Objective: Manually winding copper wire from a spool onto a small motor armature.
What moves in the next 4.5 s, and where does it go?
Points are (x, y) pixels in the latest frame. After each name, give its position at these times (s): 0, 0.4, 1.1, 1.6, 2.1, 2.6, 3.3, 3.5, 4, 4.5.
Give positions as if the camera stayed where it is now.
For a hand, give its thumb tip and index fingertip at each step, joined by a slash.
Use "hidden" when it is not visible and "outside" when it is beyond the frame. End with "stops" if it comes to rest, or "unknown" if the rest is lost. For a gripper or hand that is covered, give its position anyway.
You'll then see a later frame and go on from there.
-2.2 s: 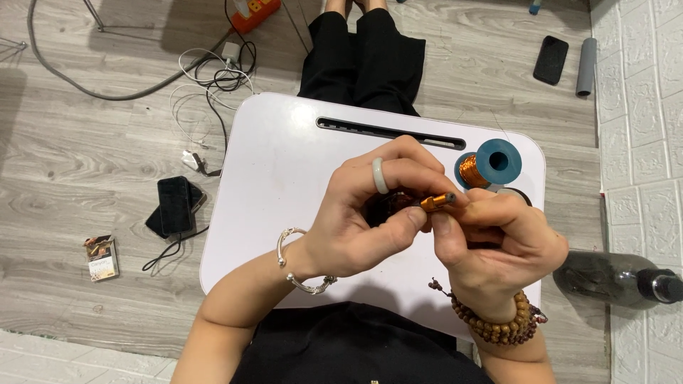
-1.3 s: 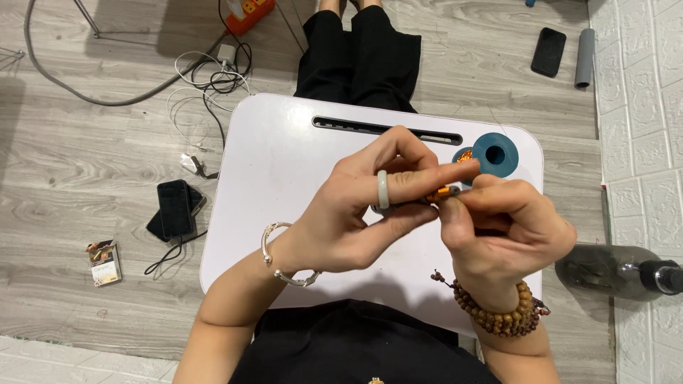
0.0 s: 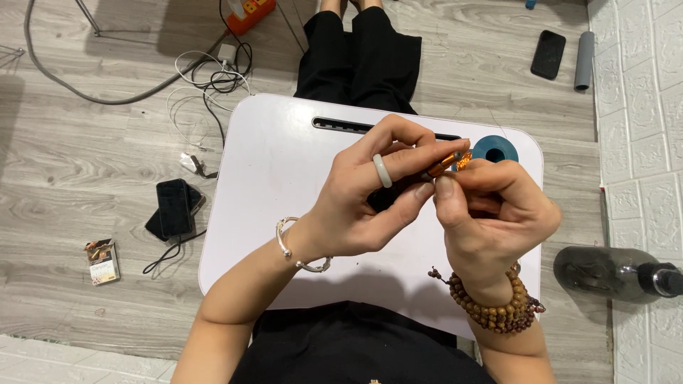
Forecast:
small motor armature with copper winding: (429, 174) (428, 177) (450, 187) (434, 179) (436, 176) (422, 181) (418, 186) (427, 186) (445, 207) (440, 203)
left hand: (427, 192)/(458, 148) (425, 198)/(460, 156) (448, 211)/(468, 173) (436, 195)/(457, 158) (436, 194)/(460, 158) (421, 199)/(442, 171) (417, 206)/(439, 175) (424, 205)/(448, 175) (447, 224)/(467, 199) (443, 220)/(462, 193)
right hand: (444, 185)/(458, 189) (444, 189)/(458, 194) (476, 186)/(484, 195) (456, 186)/(468, 190) (452, 188)/(466, 192) (439, 196)/(453, 199) (438, 199)/(449, 204) (461, 201)/(471, 196) (480, 204)/(487, 201) (474, 200)/(481, 200)

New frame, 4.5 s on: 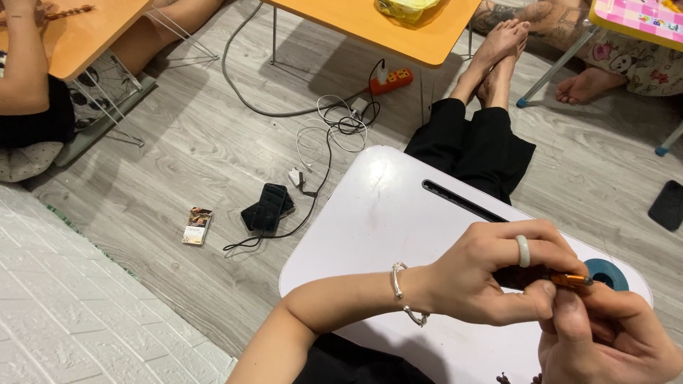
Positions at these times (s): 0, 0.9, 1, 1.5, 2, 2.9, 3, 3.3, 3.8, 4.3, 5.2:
small motor armature with copper winding: (549, 278) (541, 267) (541, 268) (536, 270) (535, 267) (547, 271) (553, 272) (563, 285) (564, 285) (579, 285) (573, 278)
left hand: (546, 295)/(577, 277) (533, 284)/(577, 268) (531, 283)/(577, 269) (530, 290)/(572, 273) (522, 280)/(569, 266) (532, 283)/(575, 271) (536, 284)/(583, 272) (544, 294)/(585, 288) (547, 294)/(583, 283) (552, 295)/(584, 283) (549, 299)/(599, 271)
right hand: (570, 292)/(578, 295) (545, 293)/(563, 297) (545, 291)/(563, 294) (548, 293)/(562, 296) (543, 290)/(559, 294) (555, 290)/(570, 303) (567, 291)/(578, 300) (576, 301)/(584, 307) (589, 297)/(600, 298) (589, 310)/(598, 300) (592, 302)/(587, 308)

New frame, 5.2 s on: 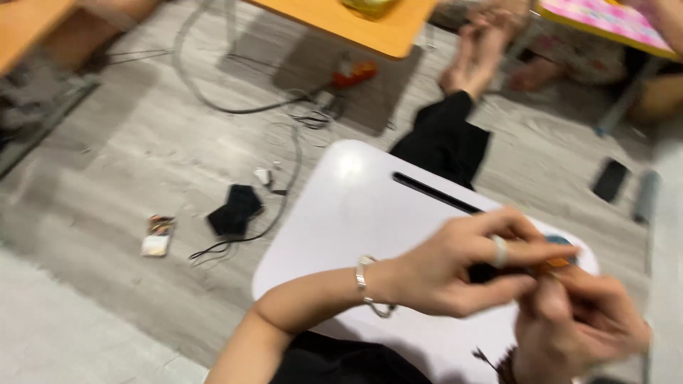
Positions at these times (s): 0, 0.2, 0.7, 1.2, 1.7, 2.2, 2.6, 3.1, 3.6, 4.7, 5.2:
small motor armature with copper winding: (542, 266) (532, 262) (537, 259) (517, 255) (509, 262) (507, 259) (504, 258) (518, 259) (528, 254) (502, 260) (504, 260)
left hand: (520, 286)/(565, 258) (518, 284)/(568, 249) (525, 277)/(565, 248) (510, 269)/(545, 249) (502, 278)/(534, 262) (498, 274)/(531, 263) (496, 272)/(530, 256) (505, 278)/(558, 254) (519, 271)/(555, 243) (489, 278)/(527, 269) (493, 276)/(531, 267)
right hand: (558, 286)/(554, 292) (541, 277)/(546, 289) (537, 275)/(550, 283) (525, 280)/(539, 283) (516, 280)/(530, 287) (507, 281)/(523, 286) (505, 277)/(517, 281) (519, 277)/(531, 284) (526, 271)/(541, 275) (506, 280)/(521, 285) (507, 281)/(522, 285)

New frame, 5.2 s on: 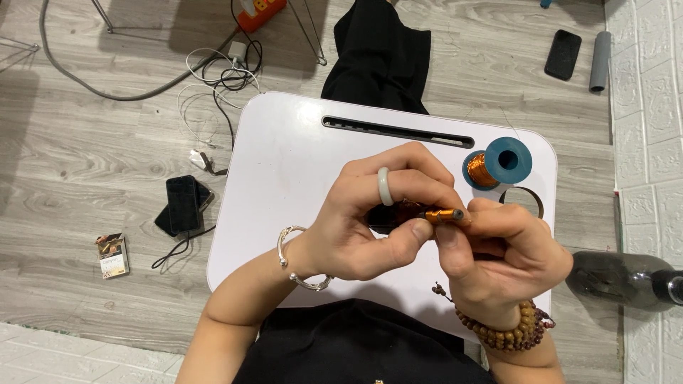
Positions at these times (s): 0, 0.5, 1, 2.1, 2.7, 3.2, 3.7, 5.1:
small motor armature with copper winding: (425, 215) (440, 212) (438, 197) (392, 207) (385, 242) (387, 237) stops
left hand: (418, 237)/(453, 216) (436, 233)/(477, 193) (439, 216)/(468, 177) (398, 203)/(409, 190) (384, 240)/(401, 233) (389, 242)/(397, 225) (392, 242)/(398, 226) (391, 234)/(395, 218)
right hand: (446, 227)/(461, 229) (458, 222)/(473, 224) (460, 209)/(474, 207) (406, 201)/(407, 208) (410, 240)/(413, 244) (413, 241)/(415, 243) (414, 240)/(415, 242) (394, 227)/(399, 229)

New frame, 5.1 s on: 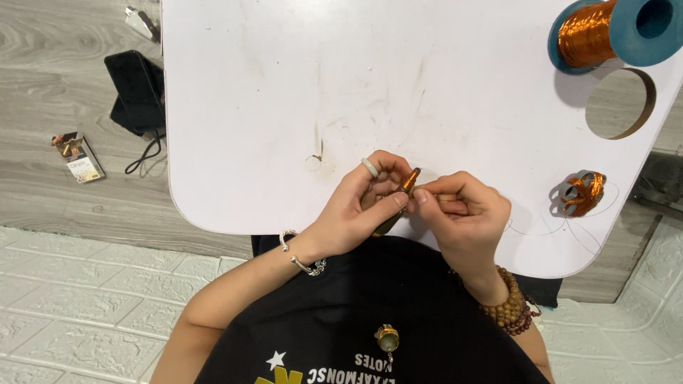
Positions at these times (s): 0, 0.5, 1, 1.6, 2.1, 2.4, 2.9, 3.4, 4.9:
small motor armature with copper winding: (402, 194) (400, 192) (395, 194) (398, 197) (396, 201) (393, 206) (396, 207) (398, 218) (399, 208)
thin copper wire strand: (418, 190) (418, 192) (417, 194) (413, 198) (410, 207) (408, 213) (410, 215) (410, 233) (418, 215)
left hand: (405, 196)/(412, 172) (406, 197)/(409, 168) (403, 199)/(413, 179) (396, 199)/(412, 181) (396, 206)/(410, 193) (394, 209)/(409, 202) (399, 211)/(415, 205) (402, 230)/(420, 213) (404, 212)/(421, 208)
right hand: (410, 188)/(416, 191) (419, 191)/(424, 194) (420, 195)/(425, 196) (411, 198)/(418, 199) (409, 209)/(416, 208) (407, 217)/(414, 217) (408, 219)/(417, 218) (413, 244)/(418, 241) (419, 217)/(428, 217)

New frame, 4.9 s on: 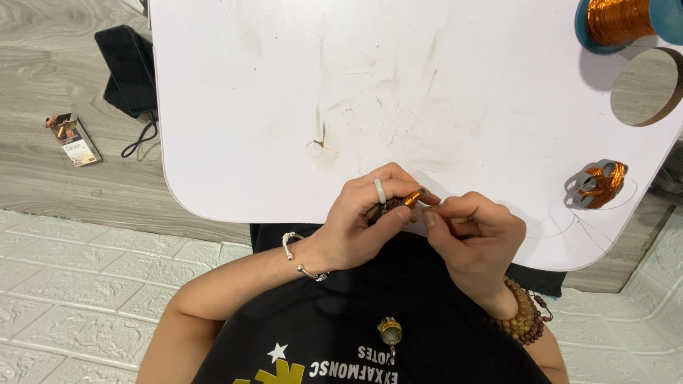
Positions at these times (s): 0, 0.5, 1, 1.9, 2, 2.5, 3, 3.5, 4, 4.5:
small motor armature with copper winding: (404, 203) (406, 204) (406, 201) (404, 202) (406, 198) (416, 204) (420, 207) (411, 201) (406, 197) (406, 192)
thin copper wire strand: (425, 209) (424, 203) (421, 199) (417, 212) (420, 206) (434, 205) (437, 209) (427, 215) (426, 211) (440, 201)
left hand: (410, 207)/(428, 203) (410, 206)/(438, 191) (409, 212)/(412, 191) (407, 204)/(417, 184) (408, 202)/(418, 181) (412, 207)/(427, 182) (416, 213)/(432, 189) (411, 210)/(423, 191) (414, 207)/(421, 181) (417, 203)/(423, 183)
right hand: (426, 212)/(434, 212) (418, 204)/(429, 206) (418, 200)/(425, 203) (416, 207)/(422, 211) (418, 207)/(424, 211) (433, 208)/(439, 211) (435, 205)/(442, 211) (424, 219)/(435, 224) (428, 212)/(436, 214) (444, 201)/(451, 199)

